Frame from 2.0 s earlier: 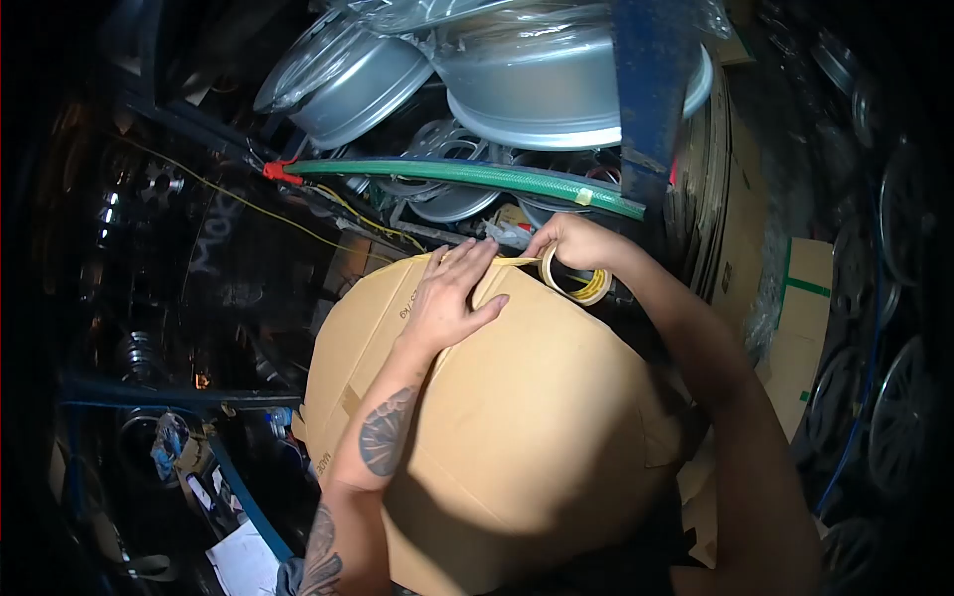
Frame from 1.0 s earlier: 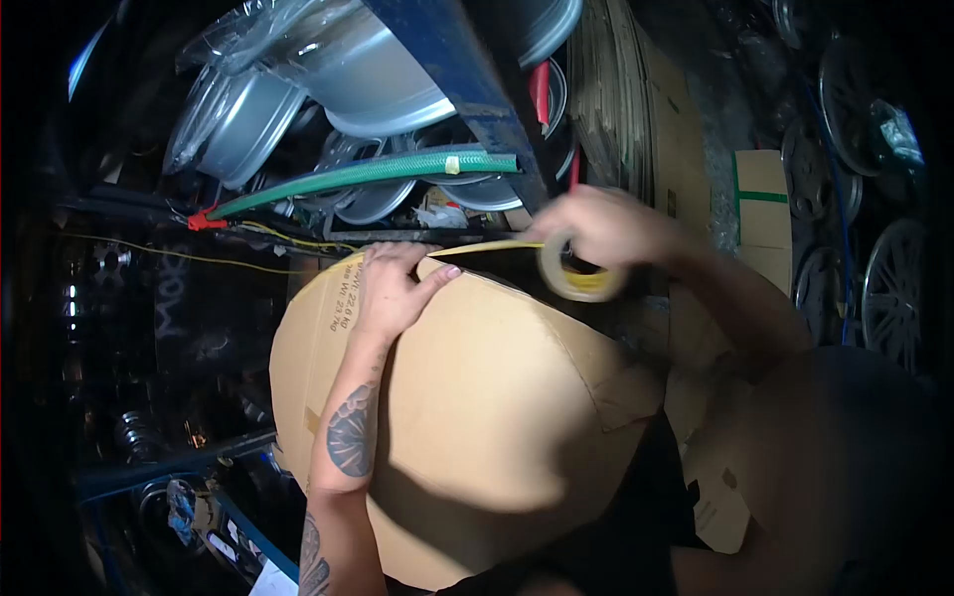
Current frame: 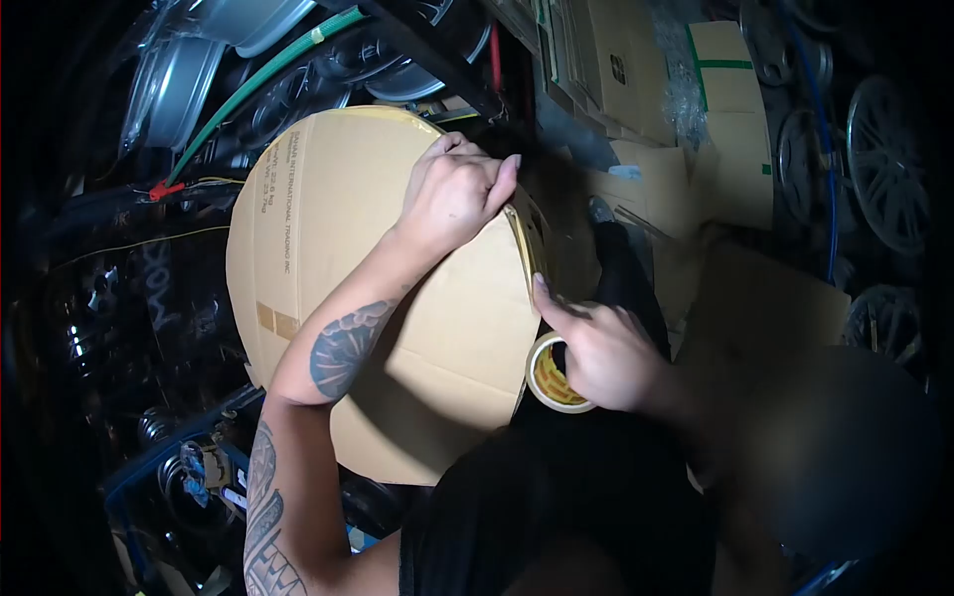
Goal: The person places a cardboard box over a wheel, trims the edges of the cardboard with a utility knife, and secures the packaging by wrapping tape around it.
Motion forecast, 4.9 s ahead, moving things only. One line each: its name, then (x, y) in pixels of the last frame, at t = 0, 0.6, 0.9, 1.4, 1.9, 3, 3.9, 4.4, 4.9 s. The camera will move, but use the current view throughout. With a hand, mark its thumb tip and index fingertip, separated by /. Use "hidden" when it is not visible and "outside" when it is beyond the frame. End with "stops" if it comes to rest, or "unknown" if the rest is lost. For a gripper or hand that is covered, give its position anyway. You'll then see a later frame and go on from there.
round cardboard-wrapped wheel: (385, 291) (379, 289) (407, 285) (407, 285) (402, 274) (391, 293) (422, 274) (406, 272) (414, 268)
roll of tan packing tape: (562, 372) (552, 402) (549, 410) (567, 397) (450, 509) (254, 374) (236, 306) (230, 254) (259, 147)
left hand: (516, 162)/(490, 183) (529, 218)/(496, 230) (510, 361)/(489, 362) (557, 407)/(528, 394) (457, 526)/(462, 528) (364, 463)/(348, 480) (244, 335)/(254, 342) (226, 293)/(238, 305) (235, 305)/(247, 320)
right hand: (570, 349)/(538, 286) (571, 374)/(518, 330) (579, 399)/(523, 327) (397, 473)/(396, 466) (415, 495)/(414, 480) (258, 383)/(268, 390) (233, 308)/(235, 323) (225, 252)/(222, 271) (250, 142)/(240, 161)

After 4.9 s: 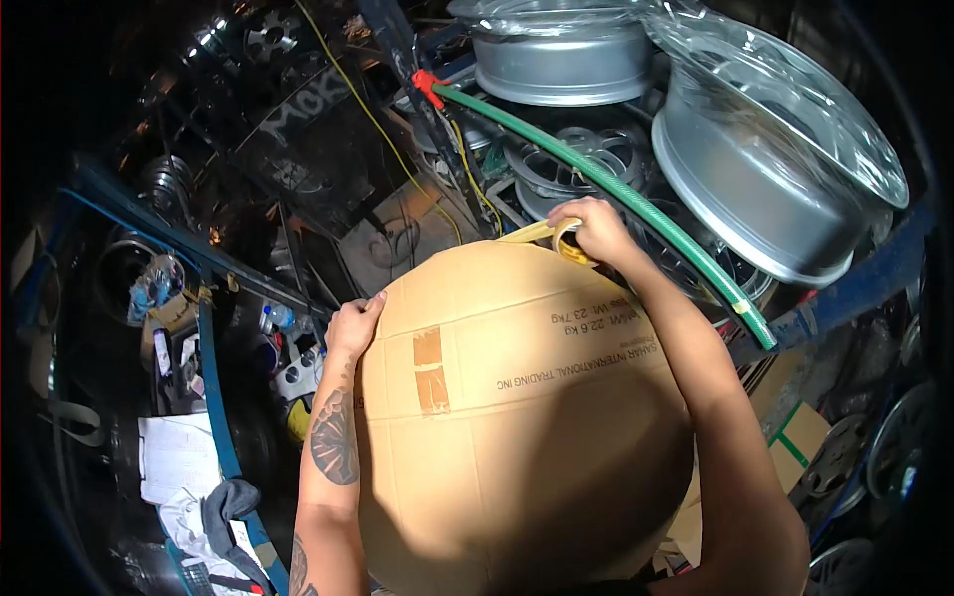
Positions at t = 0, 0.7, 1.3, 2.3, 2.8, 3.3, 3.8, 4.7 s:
round cardboard-wrapped wheel: (514, 417) (503, 418) (511, 429) (539, 471) (493, 494) (476, 480) (402, 509) (463, 425)
roll of tan packing tape: (578, 241) (560, 207) (620, 275) (652, 578) outside outside (371, 534) (414, 268)
left hand: (385, 296)/(369, 307) (487, 246)/(446, 221) (594, 264)/(582, 261) (696, 525)/(677, 519) outside outside (363, 546)/(369, 535) (369, 344)/(347, 325)
right hand: (577, 225)/(551, 222) (557, 191)/(543, 187) (625, 270)/(606, 261) (665, 575)/(672, 547) outside/(623, 567) (315, 502)/(320, 479) (306, 539)/(332, 506) (407, 272)/(404, 279)

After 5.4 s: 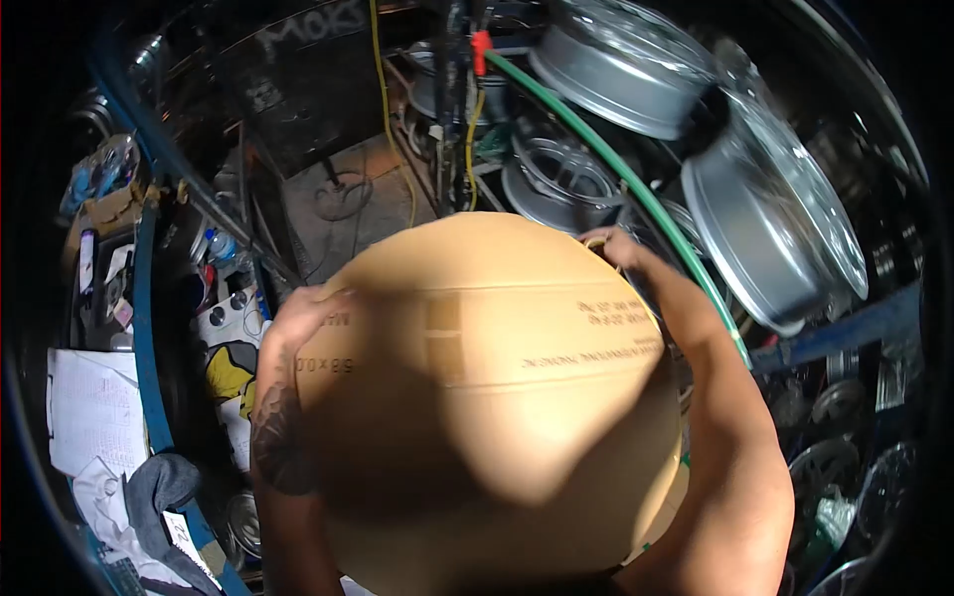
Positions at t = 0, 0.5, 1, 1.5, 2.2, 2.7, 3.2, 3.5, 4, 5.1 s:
round cardboard-wrapped wheel: (489, 402) (464, 410) (443, 401) (461, 426) (475, 442) (469, 419) stops
roll of tan packing tape: (601, 249) (681, 435) (664, 485) (653, 522) (580, 584) outside outside outside outside outside
black and red utility knife: (167, 575) (167, 575) (167, 575) (167, 575) hidden hidden hidden hidden hidden outside
left hand: (350, 293)/(353, 296) (326, 318)/(325, 326) (285, 403)/(293, 404) (401, 590)/(416, 593) (588, 592)/(580, 591) outside outside outside outside outside
right hand: (589, 254)/(576, 243) (694, 425)/(690, 405) (669, 468)/(661, 448) (664, 513)/(666, 493) (597, 579)/(599, 565) outside/(558, 573) outside outside outside/(157, 588) outside

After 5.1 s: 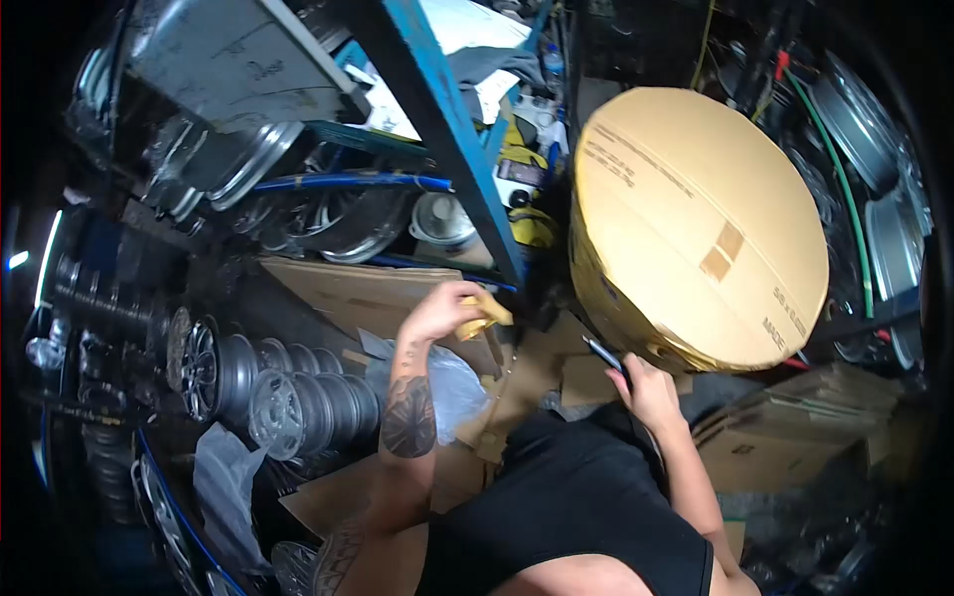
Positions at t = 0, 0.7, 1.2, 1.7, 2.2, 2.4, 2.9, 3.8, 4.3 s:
round cardboard-wrapped wheel: (698, 231) (698, 231) (698, 231) (698, 233) (711, 233) (723, 232) (761, 190) (730, 223) (744, 234)
roll of tan packing tape: (477, 316) (533, 375) (545, 377) (665, 310) (741, 377) (766, 320) (742, 210) (853, 290) (844, 319)
black and red utility knife: (604, 355) (513, 90) (467, 100) (428, 112) stops
left hand: (488, 310)/(487, 300) (539, 369)/(536, 366) (534, 361)/(535, 352) (640, 269)/(639, 266) (739, 346)/(729, 342) (760, 297)/(750, 294) (696, 136)/(692, 152) (603, 107)/(619, 128) (668, 118)/(647, 88)
right hand: (610, 374)/(626, 370) (519, 117)/(520, 86) (567, 192)/(557, 176) (803, 292)/(807, 275) (816, 244)/(814, 234) (806, 236)/(803, 230) (760, 230)/(754, 209) (846, 278)/(853, 266) (840, 304)/(850, 300)

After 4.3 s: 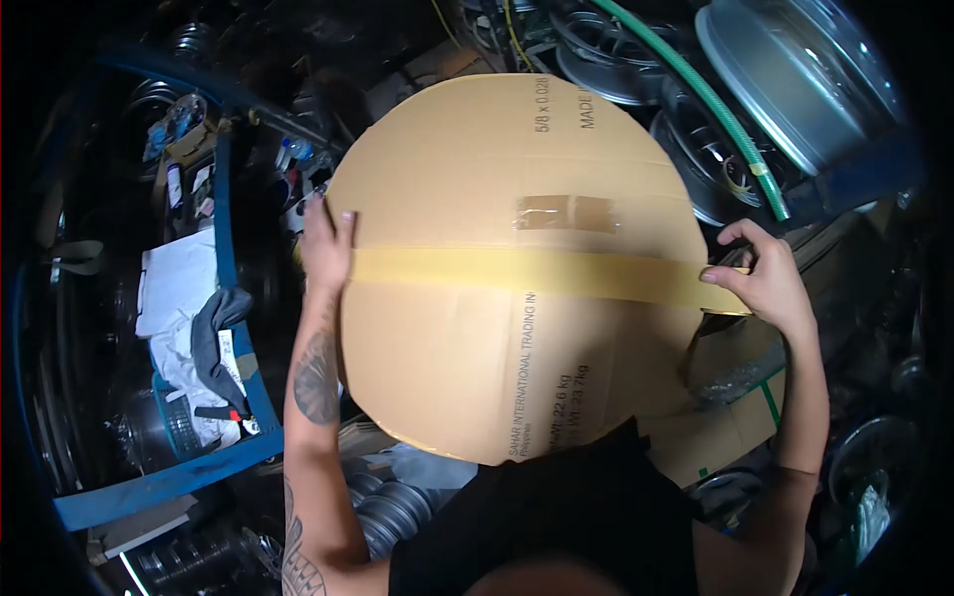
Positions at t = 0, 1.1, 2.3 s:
round cardboard-wrapped wheel: (514, 268) (496, 284) (517, 324)
roll of tan packing tape: (726, 292) (707, 337) (727, 366)
left hand: (350, 212)/(316, 194) (328, 308)/(354, 298) (438, 460)/(453, 446)
right hand: (708, 277)/(729, 246) (695, 287)/(685, 281) (715, 342)/(706, 324)

